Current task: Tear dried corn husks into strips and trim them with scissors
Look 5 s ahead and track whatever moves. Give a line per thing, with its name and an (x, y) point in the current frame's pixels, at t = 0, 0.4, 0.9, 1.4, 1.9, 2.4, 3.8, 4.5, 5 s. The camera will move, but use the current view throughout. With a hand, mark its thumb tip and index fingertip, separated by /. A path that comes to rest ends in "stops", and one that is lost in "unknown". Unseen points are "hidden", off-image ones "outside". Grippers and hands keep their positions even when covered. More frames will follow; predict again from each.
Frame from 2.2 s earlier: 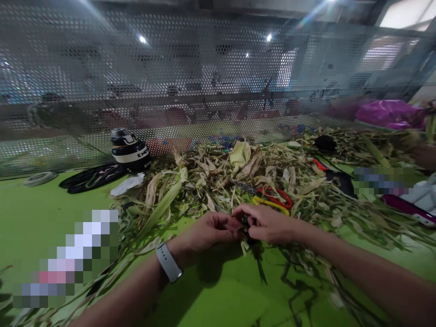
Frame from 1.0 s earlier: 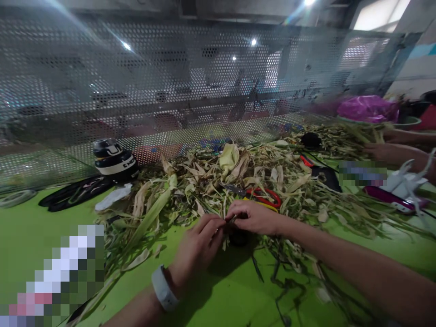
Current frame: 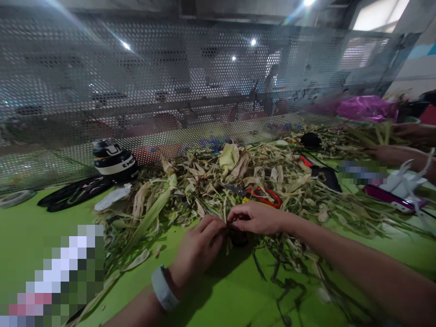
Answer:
knotted bunch of corn husk strips: (227, 224) (228, 226) (230, 230) (226, 228) (223, 229) (225, 229) (228, 240) (231, 236) (230, 233)
left hand: (222, 232)/(228, 229) (222, 233)/(227, 232) (228, 234)/(225, 239) (225, 228)/(225, 216) (218, 222)/(222, 223) (229, 232)/(225, 225) (224, 242)/(228, 224) (227, 239)/(227, 227) (227, 239)/(226, 227)
right hand: (236, 227)/(228, 227) (234, 222)/(235, 224) (227, 217)/(233, 220) (224, 215)/(231, 222) (224, 220)/(232, 226) (224, 219)/(232, 223) (238, 247)/(227, 244) (238, 248)/(225, 231) (237, 235)/(233, 233)

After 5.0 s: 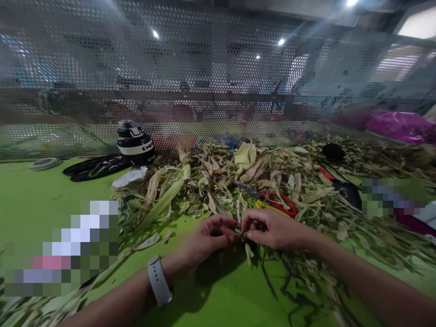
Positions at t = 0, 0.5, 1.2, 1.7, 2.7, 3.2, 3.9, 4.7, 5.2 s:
knotted bunch of corn husk strips: (242, 234) (241, 234) (240, 234) (239, 234) (239, 235) (242, 236) (252, 256) (239, 233) (230, 223)
left hand: (240, 240)/(238, 227) (239, 235)/(237, 229) (240, 240)/(237, 228) (236, 242)/(233, 228) (239, 240)/(239, 241) (234, 239)/(236, 244) (255, 282)/(260, 284) (239, 236)/(240, 226) (227, 233)/(223, 239)
right hand: (249, 237)/(245, 235) (250, 238)/(244, 235) (248, 236)/(246, 237) (249, 235)/(246, 236) (247, 238)/(246, 238) (268, 233)/(273, 236) (250, 206)/(257, 213) (253, 201)/(263, 209) (246, 217)/(253, 223)

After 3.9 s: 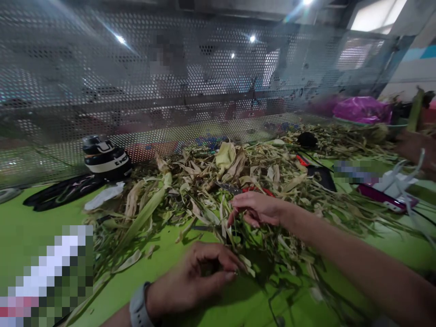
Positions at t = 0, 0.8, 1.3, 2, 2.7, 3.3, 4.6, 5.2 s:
knotted bunch of corn husk strips: (233, 253) (221, 233) (213, 225) (221, 234) (234, 249) (204, 214) (195, 205) (191, 206)
black-handled scissors: (226, 234) (226, 234) (226, 234) (226, 234) (226, 234) (226, 234) (223, 226) (224, 214)
left hand: (236, 278)/(241, 279) (220, 236)/(223, 225) (211, 235)/(208, 241) unknown
right hand: (230, 204)/(238, 210) (230, 199)/(242, 205) (224, 216)/(233, 220) (222, 220)/(234, 223) (236, 209)/(244, 218) (241, 182)/(243, 181) (232, 249)/(230, 228) (229, 228)/(234, 219)

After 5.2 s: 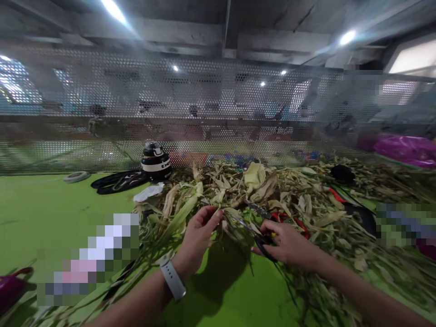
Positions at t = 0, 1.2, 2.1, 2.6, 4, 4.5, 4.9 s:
knotted bunch of corn husk strips: (225, 219) (229, 225) (234, 231) (234, 231) (228, 221) stops
left hand: (224, 213)/(223, 212) (228, 219)/(230, 215) (233, 228)/(237, 226) (235, 229)/(239, 228) (227, 218)/(226, 210) stops
right hand: (259, 251)/(263, 242) (260, 244)/(262, 230) (263, 245)/(262, 230) (264, 243)/(264, 228) (260, 250)/(271, 244) stops

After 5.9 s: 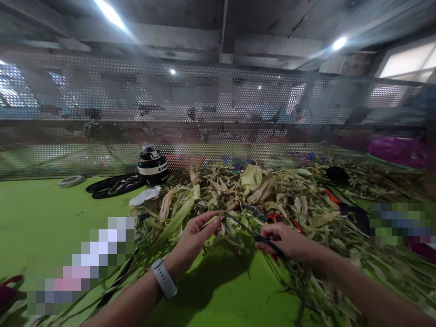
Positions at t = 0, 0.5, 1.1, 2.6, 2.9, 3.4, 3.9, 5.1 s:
knotted bunch of corn husk strips: (223, 223) (223, 223) (226, 224) (226, 221) (227, 225) (239, 233) (241, 241) (245, 244)
black-handled scissors: (258, 237) (254, 235) (254, 236) (257, 240) (257, 243) (254, 249) (251, 255) (251, 255)
left hand: (222, 221)/(224, 215) (222, 221)/(225, 218) (227, 225)/(228, 221) (225, 222)/(221, 216) (227, 223)/(222, 215) (236, 235)/(230, 221) (239, 250)/(242, 232) (240, 250)/(240, 245)
right hand: (255, 251)/(266, 251) (250, 247)/(264, 248) (251, 245)/(263, 247) (257, 246)/(260, 246) (261, 253)/(261, 244) (253, 244)/(244, 238) (248, 246)/(251, 255) (253, 248)/(250, 251)

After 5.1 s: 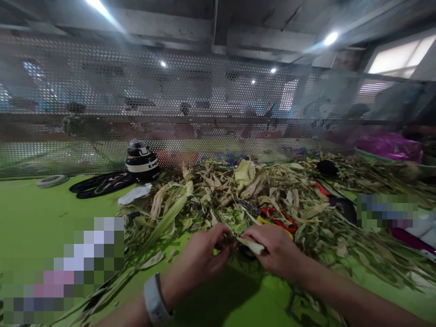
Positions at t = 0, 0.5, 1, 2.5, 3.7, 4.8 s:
knotted bunch of corn husk strips: (238, 238) (237, 237) (238, 242) (231, 252) (230, 256) (233, 242)
left hand: (233, 244)/(233, 239) (236, 246)/(230, 218) (181, 225)/(168, 192) (235, 256)/(232, 253) (82, 272)/(77, 234) (233, 232)/(230, 235)
right hand: (246, 241)/(243, 244) (245, 240)/(241, 240) (243, 243)/(240, 245) (234, 263)/(238, 269) (233, 275)/(240, 280) (241, 248)/(241, 253)

